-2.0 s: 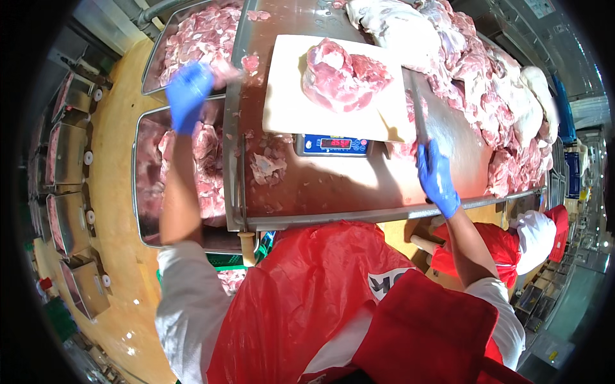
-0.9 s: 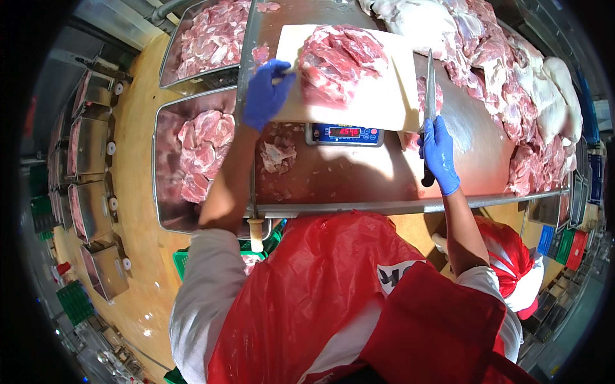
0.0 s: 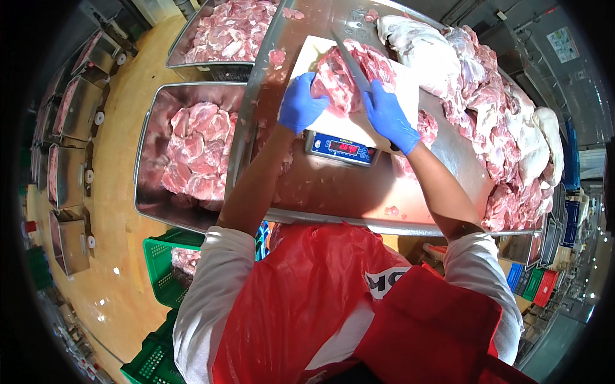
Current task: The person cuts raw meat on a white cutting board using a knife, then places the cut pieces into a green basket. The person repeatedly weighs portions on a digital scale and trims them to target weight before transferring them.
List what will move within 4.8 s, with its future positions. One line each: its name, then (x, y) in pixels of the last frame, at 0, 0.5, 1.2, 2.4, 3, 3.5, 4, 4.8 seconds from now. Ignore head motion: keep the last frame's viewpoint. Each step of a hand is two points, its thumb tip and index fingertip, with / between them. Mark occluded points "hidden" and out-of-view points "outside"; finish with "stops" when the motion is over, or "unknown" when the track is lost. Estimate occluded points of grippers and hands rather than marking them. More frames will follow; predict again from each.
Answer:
black-handled butcher knife: (363, 86) (340, 73) (400, 150) (394, 153) (426, 159) (431, 166) (423, 169) (366, 92)
rounded chunk of raw meat: (352, 74) (358, 73) (356, 76) (361, 78) (361, 78) (366, 84) (359, 86) (347, 83)
left hand: (325, 95)/(313, 77) (332, 99)/(318, 81) (332, 95)/(316, 73) (293, 115)/(295, 115) (245, 14)/(245, 14) (363, 96)/(390, 64) (335, 98)/(354, 89) (339, 114)/(333, 112)
right hand: (364, 92)/(369, 90) (343, 82)/(350, 78) (408, 162)/(413, 154) (402, 166)/(405, 161) (421, 169)/(423, 170) (424, 175)/(427, 177) (420, 179)/(418, 182) (370, 103)/(375, 104)

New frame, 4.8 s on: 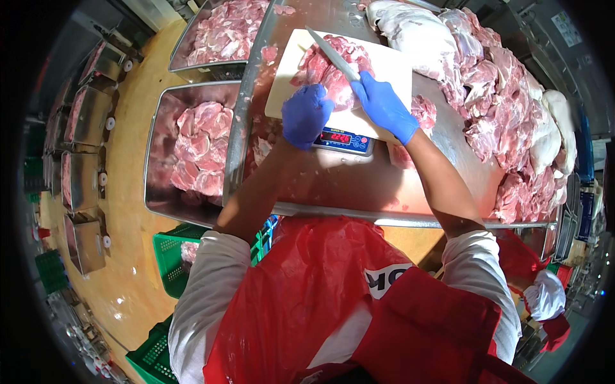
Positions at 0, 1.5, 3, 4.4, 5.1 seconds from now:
black-handled butcher knife: (354, 77) (357, 112) (321, 77) (416, 156) (380, 113)
rounded chunk of raw meat: (333, 69) (340, 66) (345, 64) (344, 68) (344, 72)
pink meat trimming: hidden (318, 119) (305, 77) (263, 116) hidden
left hand: (327, 101)/(321, 99) (307, 126)/(302, 121) (310, 78)/(305, 81) (262, 95)/(261, 100) (338, 46)/(340, 37)
right hand: (357, 87)/(365, 88) (366, 120)/(363, 113) (322, 90)/(329, 86) (421, 165)/(424, 156) (382, 106)/(374, 104)

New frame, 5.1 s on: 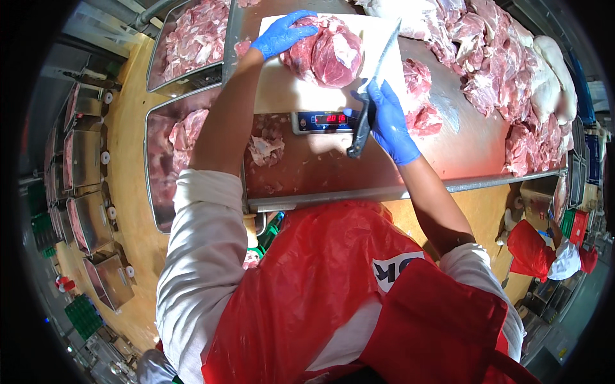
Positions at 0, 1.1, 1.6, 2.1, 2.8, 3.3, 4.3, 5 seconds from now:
black-handled butcher knife: (372, 88) (345, 42) (335, 85) (307, 93) (279, 103) (374, 125) (364, 99) (358, 75)
rounded chunk of raw meat: (324, 53) (325, 54) (318, 55) (312, 47) (299, 60) (310, 55) (325, 58) (342, 59)
left hand: (312, 27)/(312, 18) (305, 44)/(300, 45) (299, 42)/(294, 46) (289, 41)/(288, 45) (304, 12)/(301, 21) outside (310, 55)/(297, 50) (321, 46)/(311, 36)
right hand: (373, 81)/(364, 80) (333, 36)/(336, 49) (322, 78)/(325, 88) (290, 91)/(297, 94) (264, 115)/(270, 113) (368, 133)/(369, 137) (370, 95)/(365, 97) (353, 72)/(358, 78)

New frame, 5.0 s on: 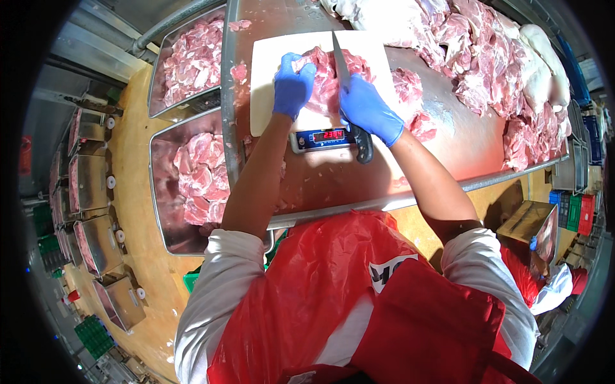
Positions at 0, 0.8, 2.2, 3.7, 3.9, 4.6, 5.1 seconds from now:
black-handled butcher knife: (347, 91) (347, 120) (337, 85) (339, 92) (335, 91) (338, 39) (344, 38)
rounded chunk of raw meat: (331, 78) (322, 67) (320, 64) (316, 57) (311, 59) (319, 63) (305, 61)
left hand: (310, 66)/(299, 57) (290, 64)/(286, 62) (284, 74)/(284, 67) (281, 62)/(276, 52) (275, 63)/(272, 54) (286, 60)/(286, 49) (282, 71)/(284, 62)
right hand: (342, 89)/(348, 94) (340, 116)/(350, 114) (334, 87)/(344, 89) (339, 100)/(344, 97) (336, 100)/(341, 95) (332, 36)/(340, 36) (333, 39)/(339, 42)

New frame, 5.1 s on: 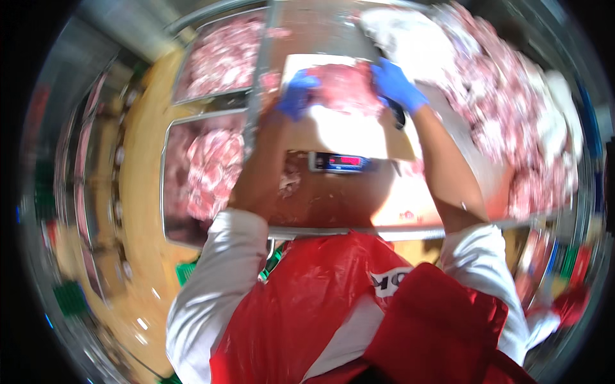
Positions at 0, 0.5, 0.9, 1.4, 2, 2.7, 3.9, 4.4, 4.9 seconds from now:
black-handled butcher knife: (382, 72) (482, 156) (464, 199) (460, 253) (460, 199) (460, 203) (440, 150) (389, 138) (390, 148)
rounded chunk of raw meat: (343, 87) (235, 118) hidden hidden hidden hidden hidden hidden hidden
broad fatty slab of raw meat: (413, 161) (413, 161) (413, 161) (421, 150) (430, 189) (438, 196) (354, 100) stops
left hand: (319, 91)/(322, 82) (191, 121)/(191, 117) (326, 138)/(331, 120) (427, 194)/(435, 179) (422, 165)/(410, 157) (437, 188)/(437, 180) (335, 70)/(325, 64) (337, 112)/(331, 105) (326, 121)/(320, 113)
right hand: (373, 71)/(377, 75) (480, 149)/(477, 157) (457, 202)/(456, 204) (456, 255)/(454, 256) (457, 200)/(454, 195) (458, 206)/(455, 200) (433, 150)/(428, 148) (390, 143)/(391, 142) (395, 153)/(395, 146)

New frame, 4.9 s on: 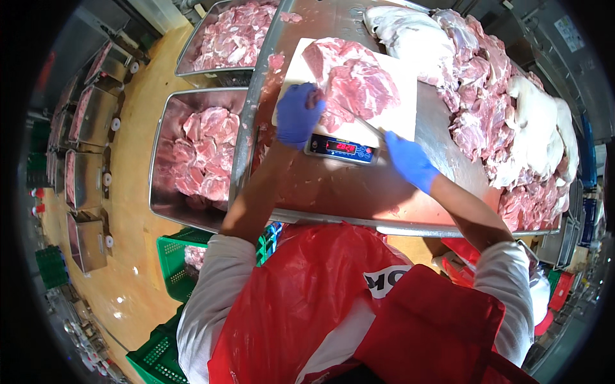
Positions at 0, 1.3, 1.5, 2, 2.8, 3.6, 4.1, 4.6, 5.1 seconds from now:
black-handled butcher knife: (384, 137) (347, 119) (402, 151) (399, 77) (402, 114) (365, 170) (323, 96) (352, 129) (399, 151)
broad fatty slab of raw meat: (350, 82) (354, 78) (354, 78) (356, 77) (344, 90) stops
long strip of meat: hidden (286, 91) (232, 62) hidden hidden hidden hidden hidden hidden
left hand: (322, 102)/(316, 93) (260, 78)/(261, 71) (219, 23)/(223, 20) (352, 72)/(321, 34) (336, 68)/(334, 54) (272, 68)/(278, 66) (309, 113)/(300, 104) (301, 118)/(297, 116) (271, 117)/(268, 114)
right hand: (389, 143)/(390, 136) (353, 129)/(354, 128) (411, 160)/(415, 158) (396, 74)/(389, 78) (398, 119)/(397, 124) (369, 172)/(372, 170) (327, 110)/(331, 104) (363, 142)/(361, 132) (410, 159)/(408, 152)

